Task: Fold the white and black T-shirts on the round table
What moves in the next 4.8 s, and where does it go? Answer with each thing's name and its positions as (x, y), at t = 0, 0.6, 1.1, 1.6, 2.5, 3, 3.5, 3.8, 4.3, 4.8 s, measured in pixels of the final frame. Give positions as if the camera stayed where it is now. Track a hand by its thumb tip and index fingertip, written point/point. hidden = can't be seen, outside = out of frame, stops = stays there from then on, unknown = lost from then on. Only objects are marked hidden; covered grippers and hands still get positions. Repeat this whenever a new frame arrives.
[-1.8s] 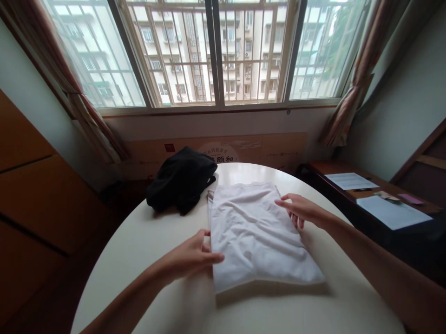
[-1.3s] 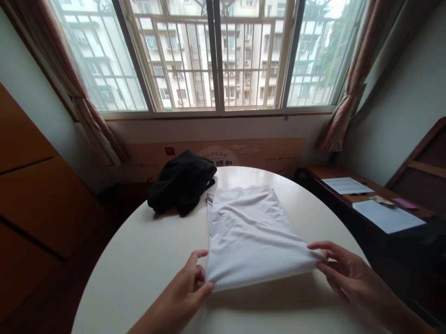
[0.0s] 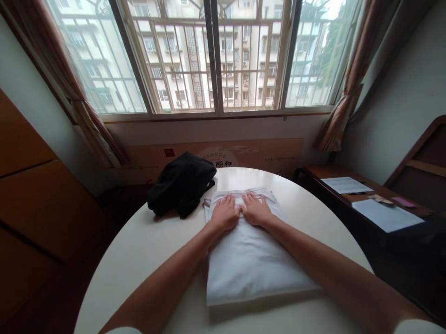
white T-shirt: (251, 243) (256, 243) (263, 229) (281, 203) (285, 201) stops
black T-shirt with pink lettering: (183, 183) (183, 183) (183, 183) (183, 183) (183, 183) (183, 183) (188, 181) (208, 204) (236, 198) (240, 197)
left hand: (237, 207)/(235, 197) (221, 203)/(211, 195) (217, 195)/(208, 189) (221, 199)/(212, 193) (224, 202)/(218, 199) (203, 189)/(199, 179) (175, 175)/(176, 170) (229, 183)/(228, 188) (262, 219)/(256, 205) (242, 211)/(251, 209)
right hand: (242, 205)/(243, 195) (267, 195)/(273, 190) (273, 200)/(272, 201) (291, 185)/(292, 184) (246, 227)/(247, 208) (244, 235)/(245, 214) (258, 210)/(258, 200) (256, 213)/(260, 191) (270, 205)/(272, 206) (278, 194)/(282, 200)

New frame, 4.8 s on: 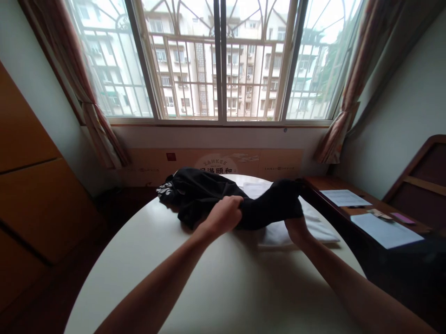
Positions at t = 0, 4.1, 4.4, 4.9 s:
black T-shirt with pink lettering: (240, 204) (232, 211) (229, 204) (232, 202)
left hand: (242, 218)/(250, 216) (205, 187)/(205, 188) (217, 243)/(225, 233) (200, 218)/(208, 216)
right hand: (278, 203)/(282, 209) (269, 190)/(270, 192) (251, 239)/(248, 234) (258, 222)/(254, 227)

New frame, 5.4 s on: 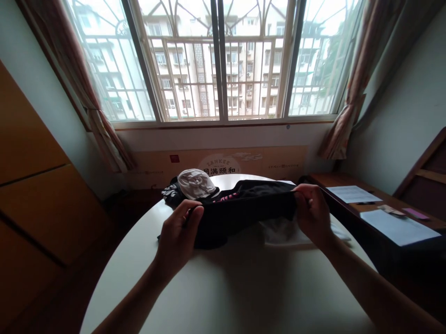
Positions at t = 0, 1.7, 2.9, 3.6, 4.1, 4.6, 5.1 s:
black T-shirt with pink lettering: (244, 210) (259, 231) (256, 243) (254, 244) (253, 245) (252, 247) (248, 244)
left hand: (200, 208)/(200, 213) (153, 216)/(153, 207) (174, 222)/(170, 221) (169, 220)/(170, 222) (176, 198)/(174, 198) (193, 207)/(193, 207) (179, 190)/(179, 188)
right hand: (295, 193)/(294, 192) (313, 200)/(304, 218) (284, 214)/(285, 215) (285, 213)/(286, 215) (281, 206)/(286, 211) (263, 187)/(263, 184) (271, 178)/(270, 178)

